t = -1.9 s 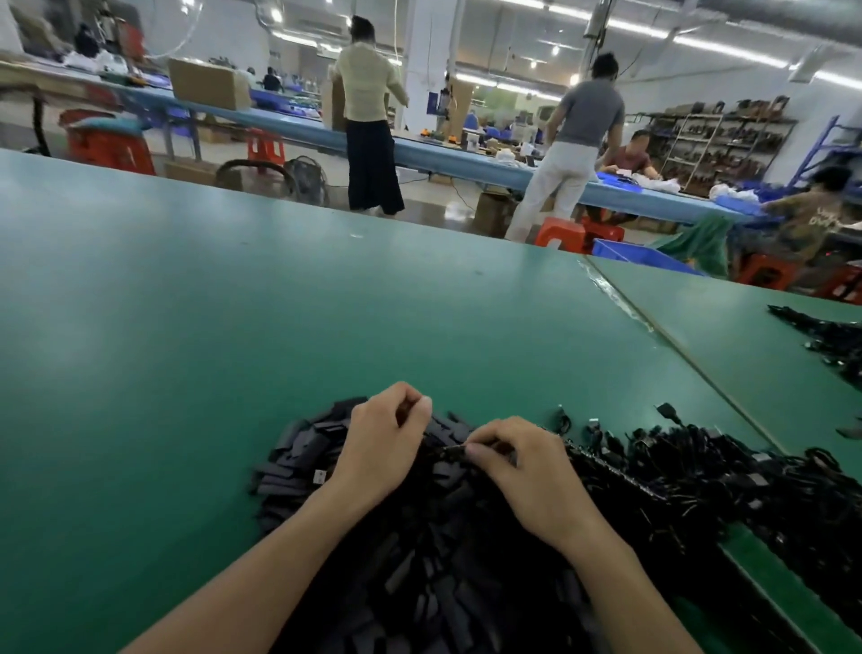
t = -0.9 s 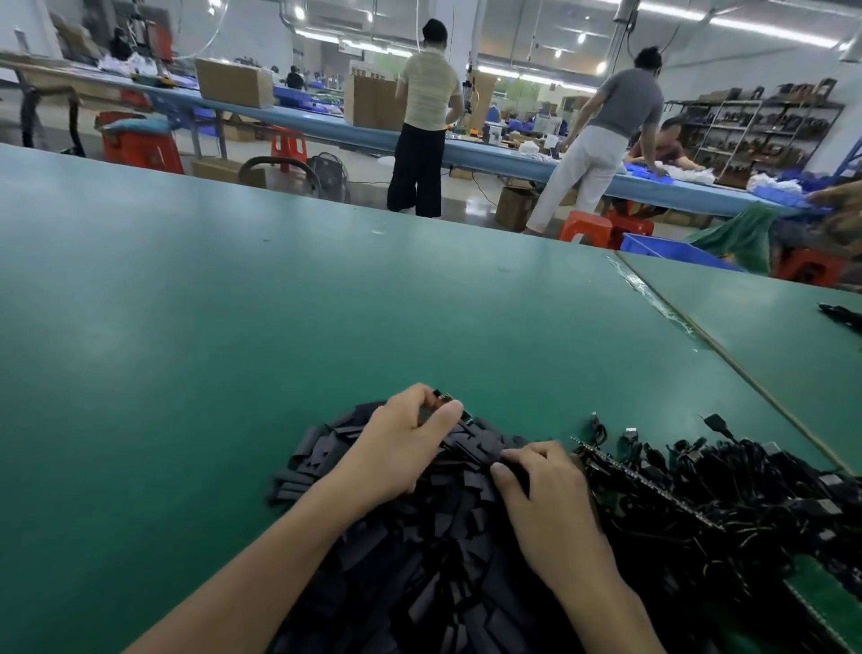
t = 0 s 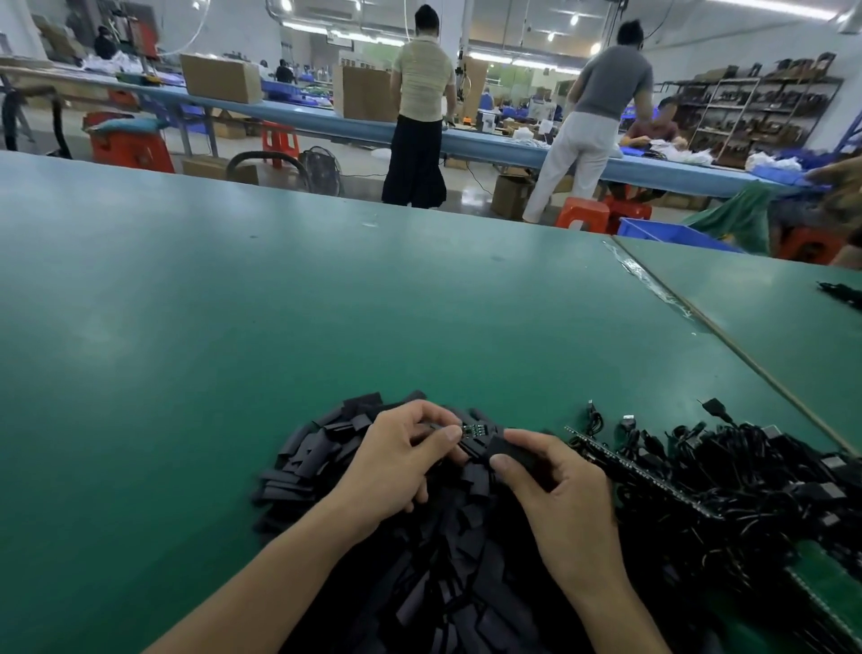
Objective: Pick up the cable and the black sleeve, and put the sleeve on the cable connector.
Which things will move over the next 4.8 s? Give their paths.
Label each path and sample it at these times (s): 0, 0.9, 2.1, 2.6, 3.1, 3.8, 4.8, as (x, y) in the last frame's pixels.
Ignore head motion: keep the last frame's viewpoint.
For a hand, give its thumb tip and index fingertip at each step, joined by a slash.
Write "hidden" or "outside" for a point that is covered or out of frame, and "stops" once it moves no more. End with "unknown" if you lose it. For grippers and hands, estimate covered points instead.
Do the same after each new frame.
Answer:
black coiled USB cable: (458, 433) (473, 450) (473, 458) (474, 459) (459, 482) (453, 486) (463, 451)
black sleeve: (506, 450) (510, 456) (509, 463) (503, 462) (491, 462) (494, 458) (506, 444)
left hand: (455, 425)/(456, 427) (462, 435)/(462, 448) (466, 436)/(469, 451) (474, 444)/(463, 456) (467, 459)/(464, 470) (472, 456)/(469, 467) (492, 453)/(484, 440)
right hand: (491, 460)/(497, 440) (499, 453)/(502, 449) (492, 462)/(493, 451) (494, 460)/(492, 450) (490, 466)/(487, 456) (496, 453)/(521, 439) (517, 446)/(527, 441)

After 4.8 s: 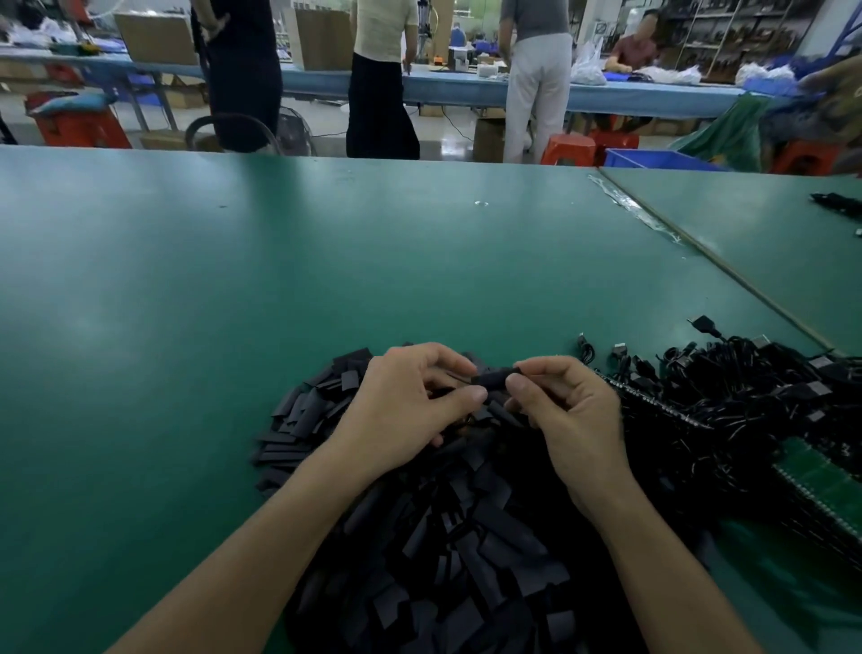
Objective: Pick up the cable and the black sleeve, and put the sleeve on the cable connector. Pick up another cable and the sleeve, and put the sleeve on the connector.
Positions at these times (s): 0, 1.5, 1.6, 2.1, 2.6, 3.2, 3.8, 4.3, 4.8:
black coiled USB cable: (451, 390) (347, 318) stops
black sleeve: (494, 379) (356, 288) stops
black coiled USB cable: hidden (554, 389) (554, 389) (553, 399) (530, 375) (409, 306) (444, 376) (455, 373) (461, 378)
black sleeve: hidden hidden hidden hidden hidden hidden (485, 375) (509, 377) (505, 374)
circuit board strip with cables: (653, 409) (614, 385) (611, 384) (599, 405) (599, 395) (562, 380) (624, 454) stops
left hand: (482, 389)/(473, 378) (557, 364)/(552, 369) (557, 364)/(558, 367) (564, 379)/(554, 386) (520, 329)/(527, 348) (453, 273)/(454, 280) (444, 357)/(447, 364) (439, 354)/(448, 366) (440, 357)/(458, 365)
right hand: (507, 381)/(516, 374) (568, 377)/(573, 371) (568, 372)/(578, 359) (559, 390)/(557, 392) (563, 371)/(570, 373) (580, 373)/(552, 350) (484, 387)/(475, 367) (504, 378)/(497, 353) (496, 383)/(502, 367)

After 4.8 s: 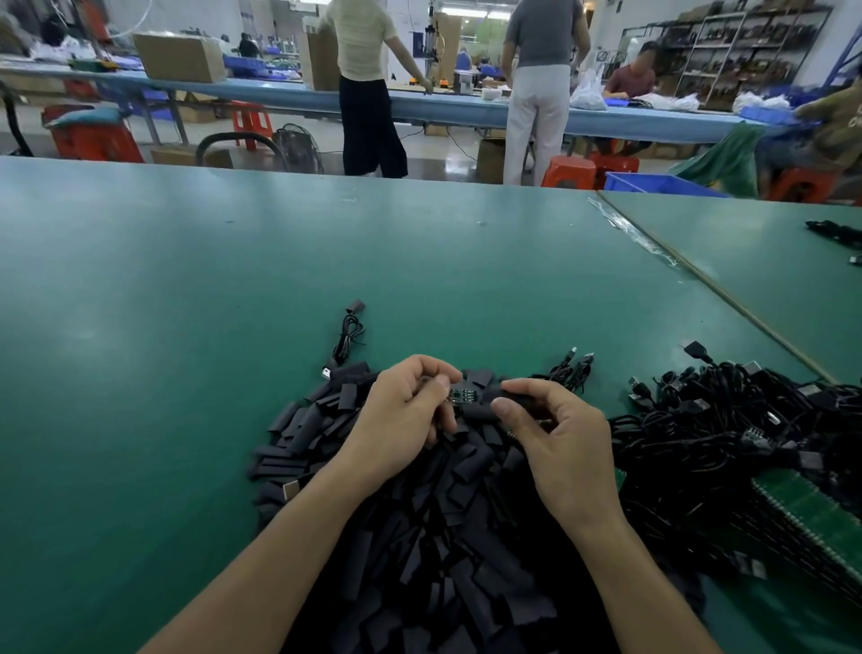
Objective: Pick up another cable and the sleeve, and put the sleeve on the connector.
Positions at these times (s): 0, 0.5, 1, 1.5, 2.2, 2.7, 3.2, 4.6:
black sleeve: (501, 395) (495, 399) (494, 403) (490, 403) (486, 406) (486, 409) stops
left hand: (438, 377)/(455, 385) (438, 377)/(457, 386) (437, 376)/(458, 386) (476, 386)/(466, 385) (465, 404)/(468, 404) (469, 412)/(468, 413) (467, 415)/(462, 405) (472, 422)/(470, 413)
right hand: (493, 404)/(499, 389) (490, 403)/(495, 398) (481, 411)/(486, 394) (486, 408)/(486, 398) (488, 407)/(488, 402) (488, 408)/(489, 405) (487, 412)/(486, 403) (487, 414)/(487, 413)

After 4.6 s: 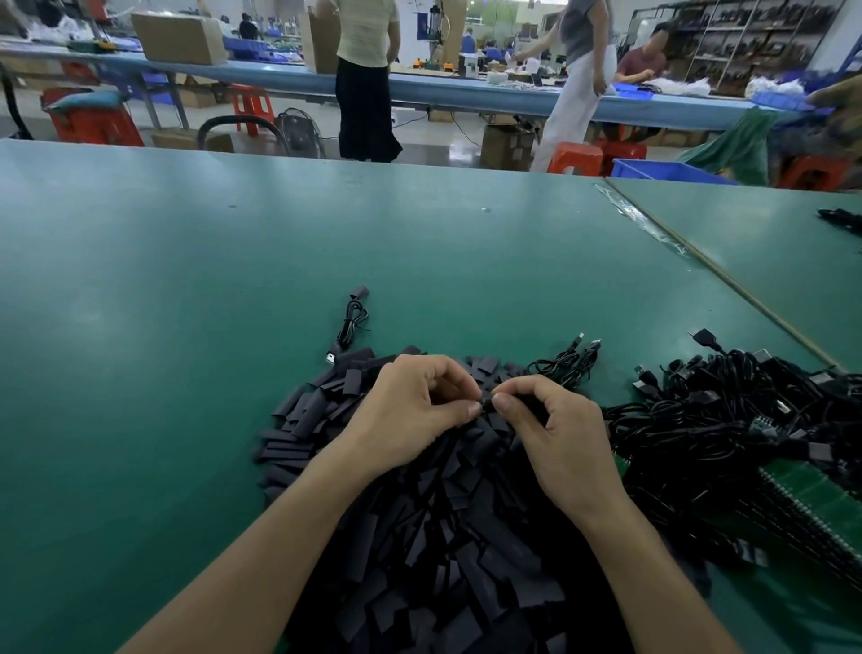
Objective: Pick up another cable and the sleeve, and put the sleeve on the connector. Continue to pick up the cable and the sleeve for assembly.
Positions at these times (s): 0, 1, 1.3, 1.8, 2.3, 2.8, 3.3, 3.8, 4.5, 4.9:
black coiled USB cable: (458, 396) (455, 396) (455, 396) (453, 389) (452, 393) (456, 393) (463, 391) (401, 310) (361, 341) (361, 341)
black sleeve: (490, 399) (487, 402) (491, 401) (497, 384) (494, 381) (497, 380) (508, 380) (420, 246) (398, 301) (398, 301)
circuit board strip with cables: (622, 465) (622, 465) (622, 465) (622, 465) (622, 465) (622, 465) (622, 465) (554, 425) (563, 393) (570, 396)
left hand: (477, 407)/(476, 398) (478, 408)/(474, 397) (481, 406)/(477, 391) (477, 395)/(463, 389) (479, 399)/(462, 391) (482, 401)/(462, 391) (496, 395)/(477, 390) (407, 287)/(406, 312) (473, 316)/(480, 304) (544, 368)/(537, 365)
right hand: (493, 399)/(493, 398) (485, 405)/(488, 399) (479, 412)/(484, 391) (504, 389)/(521, 373) (496, 394)/(509, 367) (496, 393)/(509, 358) (510, 382)/(524, 371) (537, 387)/(539, 369) (559, 359)/(561, 375) (558, 364)/(549, 371)

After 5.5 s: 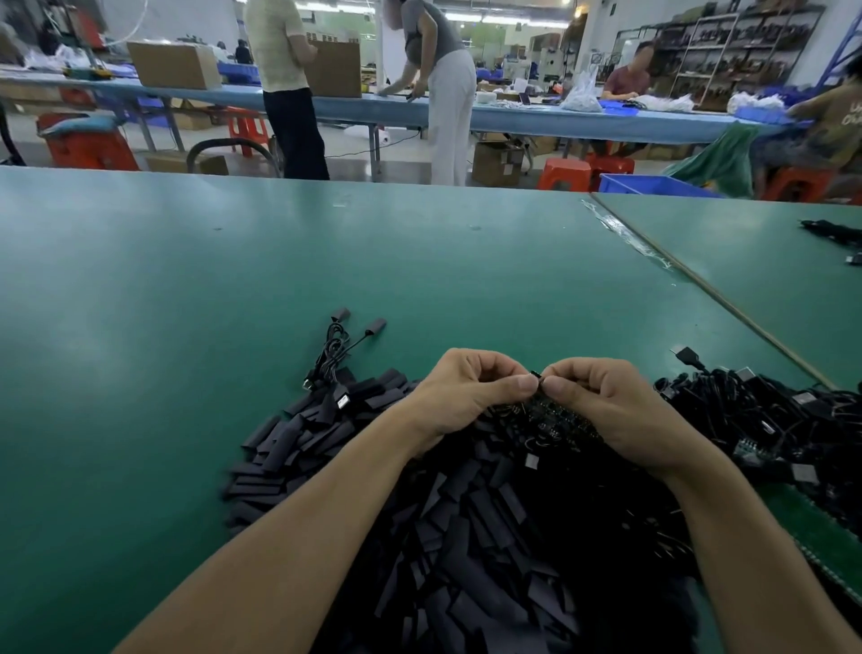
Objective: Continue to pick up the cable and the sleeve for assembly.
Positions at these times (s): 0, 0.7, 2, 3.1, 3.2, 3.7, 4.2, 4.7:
black coiled USB cable: (525, 407) (448, 363) (349, 459) (396, 514) (398, 518) (402, 521) (400, 520) (396, 524)
black sleeve: hidden hidden (479, 395) (484, 423) (485, 422) (479, 425) (471, 428) (467, 430)
circuit board strip with cables: (559, 422) (599, 380) hidden hidden hidden hidden hidden hidden
left hand: (538, 383)/(533, 393) (403, 260)/(408, 264) (382, 352)/(399, 355) (436, 397)/(442, 412) (438, 397)/(445, 412) (432, 396)/(444, 414) (433, 400)/(443, 420) (444, 407)/(433, 419)
right hand: (540, 383)/(530, 392) (617, 340)/(618, 352) (490, 400)/(481, 391) (471, 424)/(468, 412) (475, 420)/(472, 410) (467, 427)/(469, 409) (460, 438)/(464, 410) (459, 439)/(458, 414)

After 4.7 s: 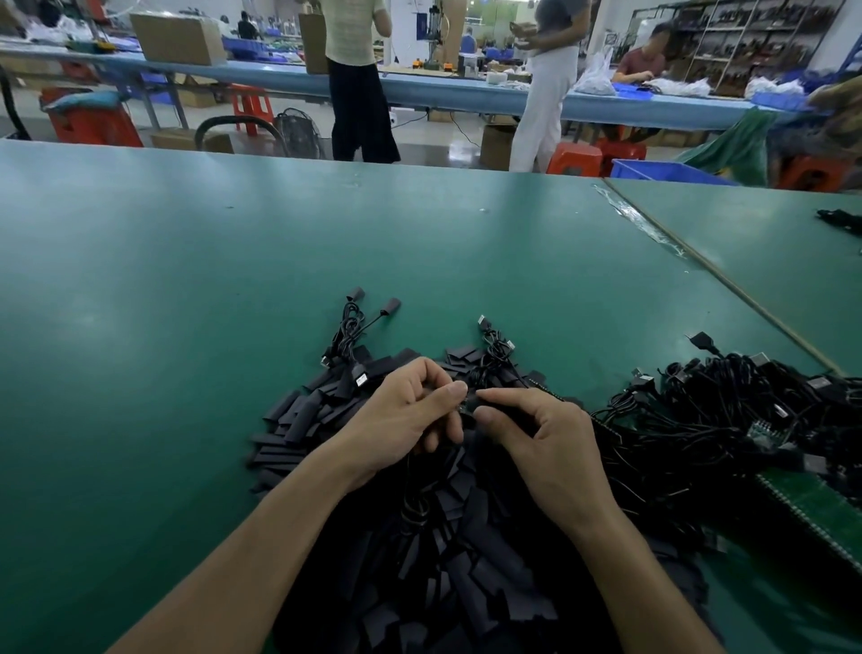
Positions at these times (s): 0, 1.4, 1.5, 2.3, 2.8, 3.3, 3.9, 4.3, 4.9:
black coiled USB cable: (415, 494) (411, 480) (411, 480) (416, 482) (422, 474) (430, 475) (429, 480) (427, 483) (448, 462)
black sleeve: (485, 406) (491, 411) (492, 411) (491, 413) (486, 397) (486, 394) (486, 396) (489, 393) (509, 370)
left hand: (463, 383)/(451, 395) (463, 417)/(462, 411) (464, 417)/(464, 412) (466, 425)/(461, 412) (463, 416)/(450, 403) (467, 416)/(449, 403) (468, 415)/(447, 405) (473, 417)/(443, 405) (478, 412)/(459, 385)
right hand: (477, 414)/(476, 390) (477, 419)/(477, 394) (476, 419)/(476, 394) (469, 423)/(471, 395) (489, 404)/(504, 376) (486, 412)/(498, 376) (480, 415)/(492, 378) (486, 396)/(496, 372) (513, 373)/(526, 357)

